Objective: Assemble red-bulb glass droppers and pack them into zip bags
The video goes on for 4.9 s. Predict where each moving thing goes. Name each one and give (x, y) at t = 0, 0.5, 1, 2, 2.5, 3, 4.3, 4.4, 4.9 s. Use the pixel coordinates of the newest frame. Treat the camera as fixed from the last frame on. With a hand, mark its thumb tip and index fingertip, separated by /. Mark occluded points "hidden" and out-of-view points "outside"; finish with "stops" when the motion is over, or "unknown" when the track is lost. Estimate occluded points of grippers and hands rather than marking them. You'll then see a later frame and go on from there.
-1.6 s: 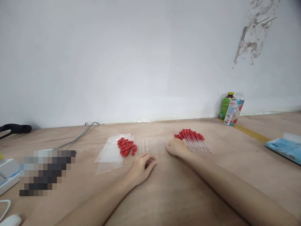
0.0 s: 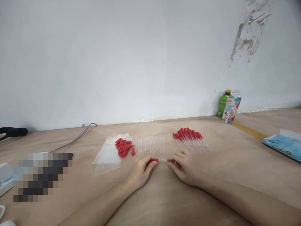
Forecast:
red rubber bulb: (154, 161) (155, 165) (155, 167) (179, 134) hidden hidden hidden hidden hidden
red rubber bulb: (133, 152) (133, 152) (133, 152) (133, 152) (133, 152) hidden (156, 168) stops
clear glass dropper tube: hidden hidden hidden hidden (162, 146) (162, 143) (165, 167) (166, 167) (165, 170)
left hand: (156, 161)/(158, 163) (157, 166)/(159, 167) (159, 168)/(161, 168) (154, 165)/(156, 165) (147, 157)/(148, 158) (135, 148)/(132, 151) (158, 168)/(160, 171) (159, 169)/(161, 172) (161, 171)/(163, 172)
right hand: (171, 163)/(168, 164) (170, 165)/(167, 168) (169, 165)/(168, 169) (180, 135)/(183, 142) (162, 140)/(166, 143) (163, 141)/(165, 144) (172, 168)/(165, 167) (171, 166)/(165, 167) (170, 169)/(168, 173)

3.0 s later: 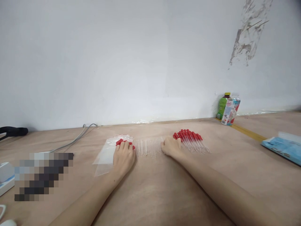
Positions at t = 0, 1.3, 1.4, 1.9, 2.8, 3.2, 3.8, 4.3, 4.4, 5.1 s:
red rubber bulb: hidden (157, 169) (157, 169) (158, 171) (180, 133) hidden hidden hidden hidden hidden
clear glass dropper tube: (162, 144) (165, 168) (166, 168) (165, 171) hidden hidden hidden hidden hidden hidden
red rubber bulb: hidden hidden hidden hidden hidden hidden (129, 145) (134, 145) (143, 151) (154, 164)
clear glass dropper tube: hidden hidden hidden hidden hidden hidden (164, 143) (169, 151) (167, 154) (163, 164)
left hand: (135, 149)/(133, 151) (159, 168)/(161, 171) (159, 169)/(162, 173) (161, 172)/(163, 173) (155, 168)/(157, 167) (155, 168)/(157, 167) (130, 147)/(130, 146) (135, 148)/(136, 147) (143, 153)/(144, 152) (156, 164)/(159, 166)
right hand: (164, 142)/(166, 146) (172, 168)/(165, 168) (172, 167)/(165, 168) (170, 169)/(168, 174) (181, 135)/(182, 139) (171, 138)/(174, 141) (166, 144)/(168, 146) (174, 154)/(172, 155) (174, 156)/(171, 157) (170, 164)/(166, 166)

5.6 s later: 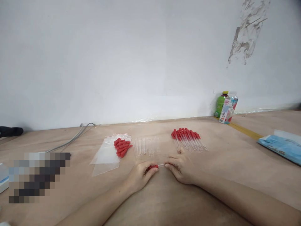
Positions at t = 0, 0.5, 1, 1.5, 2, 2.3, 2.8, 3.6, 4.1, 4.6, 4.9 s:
red rubber bulb: (153, 166) (153, 168) (187, 130) (195, 134) hidden hidden hidden hidden hidden hidden hidden
clear glass dropper tube: (162, 165) (160, 167) (193, 137) (201, 143) hidden hidden hidden hidden hidden hidden hidden
red rubber bulb: hidden hidden hidden hidden hidden hidden (123, 144) (152, 159) (153, 165) (154, 168) (155, 170)
clear glass dropper tube: hidden hidden hidden hidden hidden (156, 144) (161, 143) (161, 159) (162, 165) (162, 167) (162, 169)
left hand: (157, 168)/(159, 169) (156, 170)/(159, 170) (151, 165)/(154, 165) (152, 166)/(154, 166) (152, 165)/(154, 165) (130, 147)/(129, 145) (124, 146)/(124, 147) (153, 161)/(155, 162) (155, 165)/(157, 167) (158, 170)/(159, 170) (158, 171)/(160, 171)
right hand: (168, 164)/(167, 168) (165, 167)/(167, 173) (187, 134)/(189, 139) (193, 136)/(195, 139) (164, 141)/(167, 144) (157, 142)/(160, 143) (162, 140)/(163, 143) (168, 163)/(165, 163) (167, 167)/(165, 169) (167, 167)/(166, 171) (166, 168)/(168, 174)

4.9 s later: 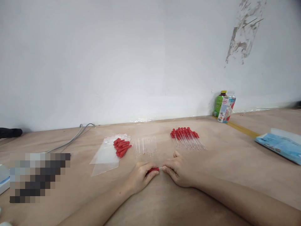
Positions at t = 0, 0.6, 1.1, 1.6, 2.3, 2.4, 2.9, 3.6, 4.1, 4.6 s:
red rubber bulb: (154, 169) (176, 134) hidden hidden hidden hidden hidden hidden hidden hidden
red rubber bulb: hidden hidden hidden (124, 145) (147, 154) (150, 159) (152, 163) (153, 167) (154, 152) (171, 134)
clear glass dropper tube: hidden hidden hidden (153, 144) (164, 154) (162, 157) (160, 163) (161, 166) (162, 154) hidden
left hand: (158, 171)/(159, 170) (152, 165)/(153, 162) (151, 164)/(152, 163) (126, 147)/(125, 148) (145, 155)/(147, 151) (151, 160)/(153, 157) (154, 164)/(156, 165) (157, 168)/(158, 169) (149, 159)/(147, 151) (126, 151)/(125, 150)
right hand: (165, 167)/(167, 173) (174, 136)/(176, 142) (165, 138)/(167, 140) (155, 142)/(156, 141) (169, 156)/(168, 158) (168, 159)/(166, 160) (166, 164)/(163, 166) (164, 164)/(166, 170) (166, 153)/(162, 155) (172, 136)/(173, 137)

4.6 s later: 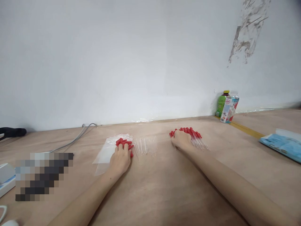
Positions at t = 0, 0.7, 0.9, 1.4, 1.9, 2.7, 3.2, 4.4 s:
red rubber bulb: hidden (122, 148) (122, 148) (152, 157) (153, 159) (155, 166) (154, 164) (168, 134)
clear glass dropper tube: hidden (154, 145) (155, 144) (165, 153) (163, 160) (162, 164) (162, 164) hidden
left hand: (128, 151)/(127, 150) (124, 152)/(125, 152) (123, 152)/(125, 150) (150, 158)/(154, 157) (155, 159)/(156, 161) (158, 167)/(159, 167) (155, 165)/(157, 161) (138, 153)/(138, 152)
right hand: (174, 136)/(175, 137) (155, 141)/(157, 141) (155, 140)/(157, 141) (172, 156)/(167, 155) (169, 162)/(165, 163) (168, 164)/(170, 169) (165, 163)/(168, 170) (157, 143)/(159, 144)

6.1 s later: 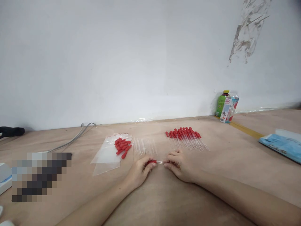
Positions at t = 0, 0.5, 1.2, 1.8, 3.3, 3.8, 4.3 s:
red rubber bulb: (152, 162) (153, 163) (154, 166) (171, 132) hidden hidden hidden
clear glass dropper tube: (161, 163) (160, 163) (160, 165) (175, 142) hidden hidden hidden
red rubber bulb: (124, 155) (124, 155) (124, 155) (124, 155) (153, 161) (153, 161) (154, 165)
right hand: (166, 164)/(165, 166) (166, 163)/(164, 166) (162, 165)/(164, 172) (170, 133)/(173, 136) (172, 164)/(166, 163) (170, 165)/(165, 164) (169, 164)/(162, 164)

